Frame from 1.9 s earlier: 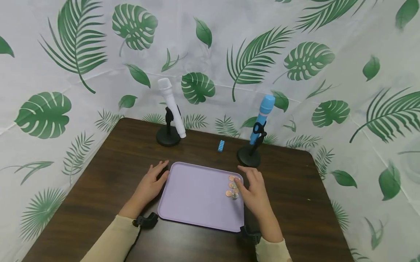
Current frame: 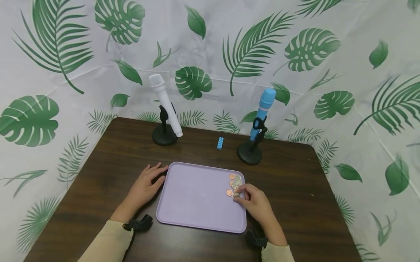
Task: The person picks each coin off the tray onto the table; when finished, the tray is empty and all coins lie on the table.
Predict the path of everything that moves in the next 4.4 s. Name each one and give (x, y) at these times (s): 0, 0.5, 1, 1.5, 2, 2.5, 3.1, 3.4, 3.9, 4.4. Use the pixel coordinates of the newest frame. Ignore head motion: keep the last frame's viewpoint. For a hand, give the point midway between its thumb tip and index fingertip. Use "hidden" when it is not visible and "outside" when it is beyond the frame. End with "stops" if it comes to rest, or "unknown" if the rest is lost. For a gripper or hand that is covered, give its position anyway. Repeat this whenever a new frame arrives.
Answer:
silver coin: (236, 194) (238, 195) (248, 187) (262, 182) (260, 180) (256, 181) stops
right hand: (237, 197) (239, 198) (252, 187) (265, 180) (261, 179) (259, 180) stops

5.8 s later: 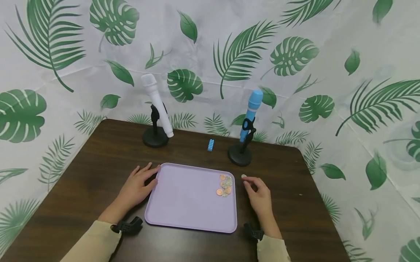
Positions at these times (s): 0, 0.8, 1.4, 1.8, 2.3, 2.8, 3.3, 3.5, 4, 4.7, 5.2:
silver coin: (226, 186) (226, 185) (227, 189) (237, 183) (254, 177) (259, 177) (259, 179) (258, 178) (253, 182) (254, 178) (251, 178)
right hand: (245, 181) (228, 186) (229, 191) (239, 185) (256, 179) (262, 178) (263, 178) (262, 179) (258, 182) (256, 181) (254, 182)

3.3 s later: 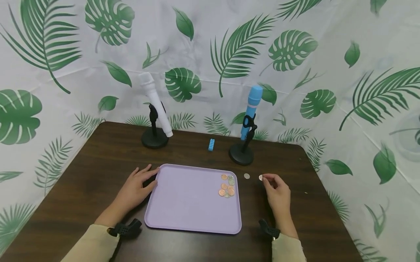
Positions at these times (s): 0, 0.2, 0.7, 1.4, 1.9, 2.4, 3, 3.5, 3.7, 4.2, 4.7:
right hand: (265, 177) (264, 177) (261, 181) (259, 180) (256, 181) (256, 179) (236, 186) (233, 190) stops

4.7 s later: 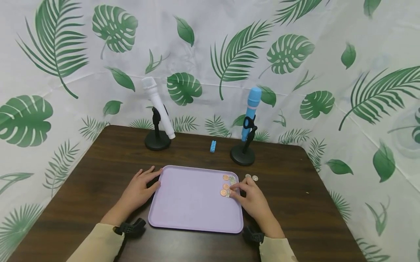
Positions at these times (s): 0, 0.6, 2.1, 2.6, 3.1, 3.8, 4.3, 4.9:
copper coin: (232, 188) (234, 189) (266, 177) (265, 180) (262, 181) stops
right hand: (232, 193) (235, 191) (270, 177) (268, 180) stops

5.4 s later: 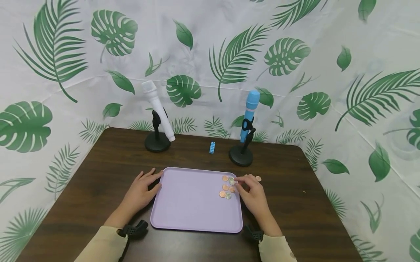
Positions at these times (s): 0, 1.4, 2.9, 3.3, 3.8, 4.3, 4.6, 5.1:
copper coin: (222, 194) (229, 189) (264, 180) stops
right hand: (237, 183) (233, 190) (268, 180) (267, 181) (267, 180) (239, 185) (231, 196) (224, 198)

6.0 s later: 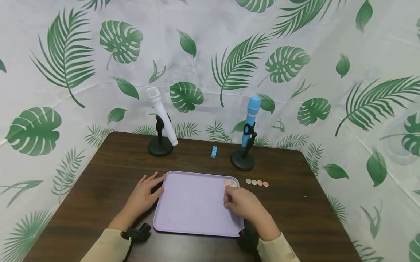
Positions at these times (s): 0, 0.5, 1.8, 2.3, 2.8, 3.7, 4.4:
right hand: (228, 203) (268, 180) (276, 185) (275, 186) (275, 184) (235, 194) (235, 196)

